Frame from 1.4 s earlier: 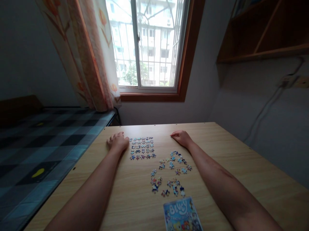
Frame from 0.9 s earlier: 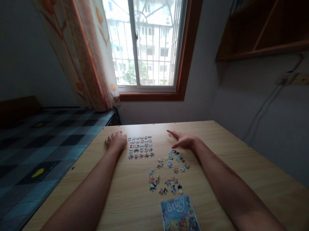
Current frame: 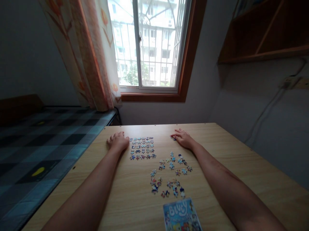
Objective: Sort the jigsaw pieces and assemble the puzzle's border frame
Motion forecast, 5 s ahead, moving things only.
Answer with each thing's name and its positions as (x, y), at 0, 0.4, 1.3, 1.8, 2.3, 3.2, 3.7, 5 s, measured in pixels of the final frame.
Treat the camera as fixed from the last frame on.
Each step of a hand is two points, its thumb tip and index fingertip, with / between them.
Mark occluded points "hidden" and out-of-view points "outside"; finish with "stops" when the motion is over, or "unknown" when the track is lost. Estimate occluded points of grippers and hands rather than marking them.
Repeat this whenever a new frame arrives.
light blue jigsaw piece: (172, 154) (172, 154) (172, 154) (172, 154) (172, 154) (174, 152) (179, 142) (177, 136)
right hand: (174, 137)/(171, 136) (175, 137)/(172, 135) (176, 139)/(174, 139) (175, 137)/(173, 136) (175, 137)/(174, 136) (174, 151)/(179, 147) (179, 141)/(179, 141) (182, 134)/(180, 133)

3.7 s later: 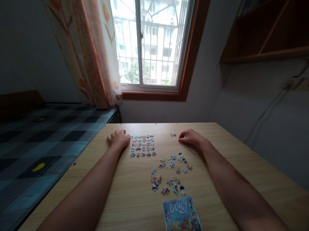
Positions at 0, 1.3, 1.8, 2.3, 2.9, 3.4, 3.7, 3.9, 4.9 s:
light blue jigsaw piece: (180, 141) (177, 135) stops
navy and white jigsaw piece: (180, 154) (180, 154) (180, 153) (181, 142) (181, 134) stops
sky blue jigsaw piece: (174, 157) (174, 157) (174, 157) (174, 157) (174, 157) (174, 157) (174, 157) (174, 157) (176, 151)
right hand: (179, 140)/(179, 140) (182, 133)/(180, 132) (179, 149)/(178, 138) (182, 140)/(184, 135) (181, 132)/(184, 131) (183, 133)/(181, 133) (181, 135)/(180, 134) (181, 135)/(180, 134) (179, 151)/(178, 150)

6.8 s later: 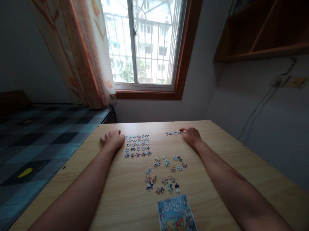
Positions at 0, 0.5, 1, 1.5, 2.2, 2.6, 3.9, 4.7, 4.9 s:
pale yellow jigsaw piece: (163, 157) (163, 157) (168, 141) (168, 141) (169, 137) stops
light blue jigsaw piece: (175, 158) (175, 158) (175, 158) (175, 158) (175, 158) (175, 158) (175, 156) (175, 141) (174, 138)
right hand: (181, 131)/(179, 131) (165, 157)/(165, 156) (168, 140)/(170, 142) (169, 141)/(168, 143) (170, 138)/(169, 139) (170, 138)/(168, 139) (176, 155)/(179, 152) (176, 141)/(174, 141) (176, 138)/(174, 138)

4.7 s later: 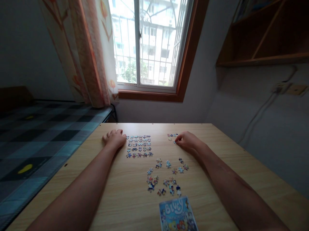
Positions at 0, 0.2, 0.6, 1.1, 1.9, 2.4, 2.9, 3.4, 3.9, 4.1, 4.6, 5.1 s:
pale blue jigsaw piece: (168, 162) (168, 162) (168, 162) (168, 162) (168, 162) (168, 162) (167, 161) (175, 139) (179, 142) (178, 141) stops
right hand: (178, 142)/(175, 143) (177, 139)/(175, 140) (176, 139)/(173, 140) (177, 138)/(174, 138) (176, 142)/(176, 143) (168, 160)/(167, 160) (170, 166)/(167, 163) (175, 140)/(174, 142) (181, 142)/(179, 143) (179, 142)/(177, 143) (179, 140)/(176, 140) (179, 140)/(176, 140)

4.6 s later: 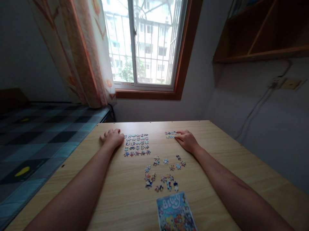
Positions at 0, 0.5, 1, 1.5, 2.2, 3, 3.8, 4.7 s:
yellowish jigsaw piece: (157, 159) (157, 159) (157, 159) (157, 159) (157, 159) (178, 139) (177, 136) hidden
right hand: (176, 138)/(174, 138) (177, 137)/(174, 137) (174, 139)/(172, 138) (176, 137)/(174, 136) (161, 150)/(162, 152) (182, 140)/(179, 141) (179, 137)/(177, 137) (165, 156)/(166, 155)

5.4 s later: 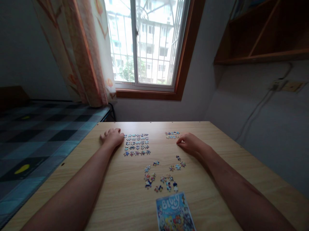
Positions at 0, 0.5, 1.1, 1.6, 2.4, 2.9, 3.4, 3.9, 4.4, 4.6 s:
sky blue jigsaw piece: (177, 144) (183, 138) (179, 137) (179, 137) (180, 136) (180, 136) (180, 136) (180, 136) hidden hidden
blue and white jigsaw piece: (156, 164) (156, 164) (156, 164) (156, 164) (156, 164) (156, 164) (156, 164) (156, 163) (168, 148) (170, 146)
right hand: (179, 144)/(177, 146) (184, 138)/(181, 139) (180, 138)/(177, 137) (179, 138)/(176, 136) (181, 137)/(178, 136) (182, 137)/(180, 137) (183, 135)/(179, 134) (158, 163)/(156, 164) (170, 147)/(167, 150) (174, 144)/(170, 146)

